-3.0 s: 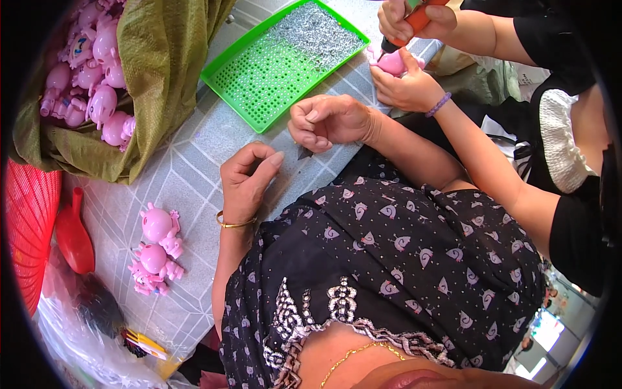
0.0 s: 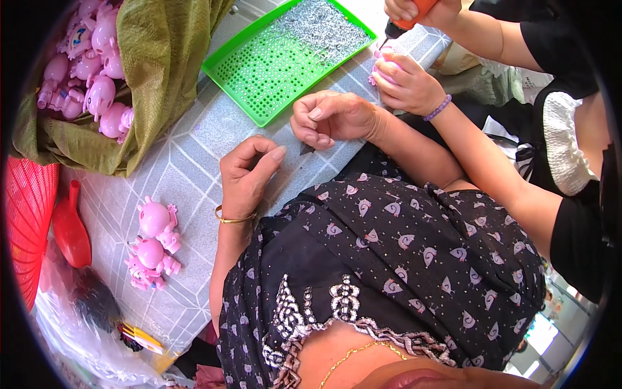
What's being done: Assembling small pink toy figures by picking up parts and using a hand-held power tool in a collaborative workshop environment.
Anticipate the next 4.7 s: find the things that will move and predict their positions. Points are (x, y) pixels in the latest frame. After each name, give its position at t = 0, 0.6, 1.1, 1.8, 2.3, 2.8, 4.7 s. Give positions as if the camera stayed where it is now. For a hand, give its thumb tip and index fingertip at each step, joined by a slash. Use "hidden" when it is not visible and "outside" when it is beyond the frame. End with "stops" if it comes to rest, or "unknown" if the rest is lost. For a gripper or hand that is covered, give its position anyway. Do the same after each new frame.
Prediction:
right hand: (312, 114)/(318, 126) (312, 114)/(319, 126) (312, 114)/(318, 127) (313, 112)/(318, 125) (313, 114)/(318, 126) (313, 114)/(316, 128) (309, 108)/(292, 123)

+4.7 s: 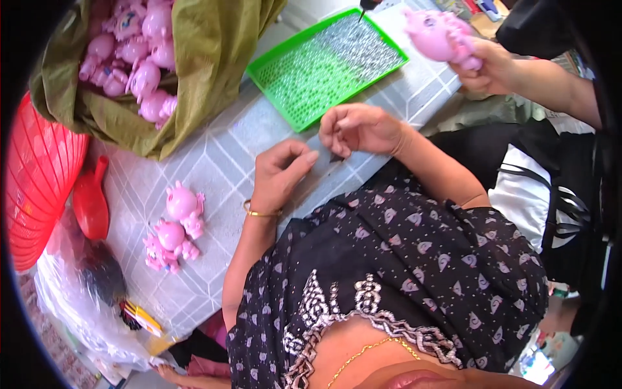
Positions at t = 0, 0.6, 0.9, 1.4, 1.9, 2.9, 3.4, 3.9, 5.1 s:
pink toy figure: (440, 38) (440, 38) (440, 38) (342, 42) (328, 43) (214, 173) (226, 158) (228, 146) (237, 178)
left hand: (314, 155)/(310, 158) (309, 144)/(304, 127) (323, 85)/(308, 62) (325, 37)/(342, 35) (308, 45)/(318, 30) (178, 171)/(219, 139) (194, 151)/(228, 129) (190, 144)/(219, 118) (222, 174)/(223, 147)
right hand: (343, 119)/(327, 131) (340, 119)/(332, 130) (336, 111)/(323, 120) (336, 119)/(330, 126) (336, 125)/(330, 133) (397, 94)/(392, 103) (435, 16)/(430, 7) (423, 10)/outside outside

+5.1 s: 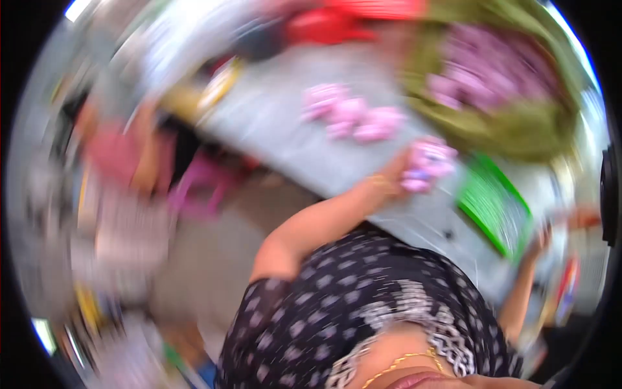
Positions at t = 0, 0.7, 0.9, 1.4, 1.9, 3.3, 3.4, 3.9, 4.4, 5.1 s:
pink toy figure: (428, 163) (446, 156) (441, 150) (444, 159) (441, 157) (463, 160) (463, 160) (468, 162) (470, 161) (473, 165)
left hand: (429, 152)/(439, 149) (454, 133)/(464, 167) (445, 126)/(463, 161) (442, 129)/(463, 164) (441, 130)/(460, 161) (463, 166)/(471, 155) (463, 169)/(471, 152) (463, 183)/(476, 154) (465, 183)/(477, 154) (465, 193)/(477, 157)
right hand: (533, 228)/(537, 220) (508, 258)/(517, 252) (506, 261)/(516, 255) (509, 266)/(519, 260) unknown

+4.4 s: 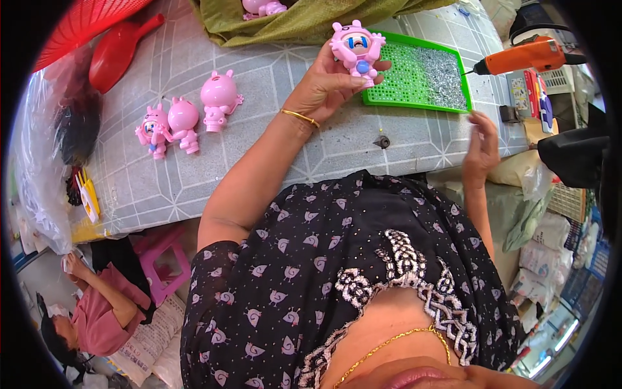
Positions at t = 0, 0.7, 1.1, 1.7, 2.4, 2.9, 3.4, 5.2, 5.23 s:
pink toy figure: (358, 52) (364, 55) (363, 56) (368, 52) (356, 53) (360, 58) (362, 58) (331, 52) (340, 47)
white woven sack: hidden hidden hidden hidden hidden hidden (505, 206) (436, 178) (438, 183)
left hand: (369, 84)/(362, 34) (378, 98)/(365, 40) (380, 102)/(367, 42) (380, 96)/(360, 30) (376, 89)/(365, 39) (373, 97)/(362, 39) (372, 96)/(361, 39) (333, 74)/(336, 39) (335, 72)/(339, 36)
right hand: (474, 125)/(476, 112) (376, 73)/(363, 74) (375, 77)/(365, 72) (382, 78)/(371, 66) (379, 80)/(367, 66) (375, 82)/(364, 73) (376, 83)/(365, 68) (440, 172)/(455, 168) (443, 175)/(454, 170)

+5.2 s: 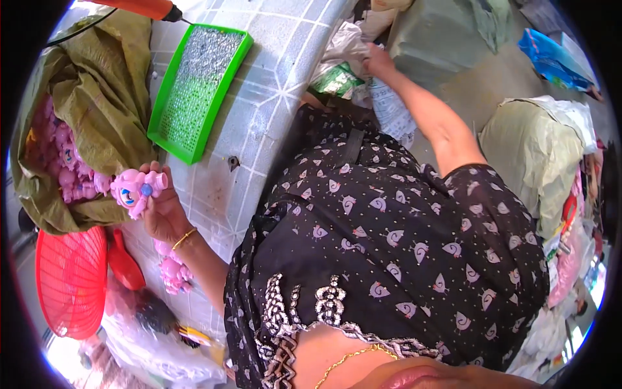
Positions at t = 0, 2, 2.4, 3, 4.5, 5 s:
pink toy figure: (138, 190) outside (335, 385) (324, 376) hidden (300, 305)
white woven sack: (354, 76) outside (304, 381) (308, 341) (284, 341) (293, 326)
left hand: (151, 208)/(133, 180) outside (302, 351)/(302, 357) (324, 372)/(320, 378) (314, 310)/(301, 330) (301, 347)/(309, 343)
right hand: (355, 59)/(359, 42) outside (305, 346)/(305, 352) (298, 287)/(303, 296) (251, 279)/(250, 287) (256, 281)/(253, 289)

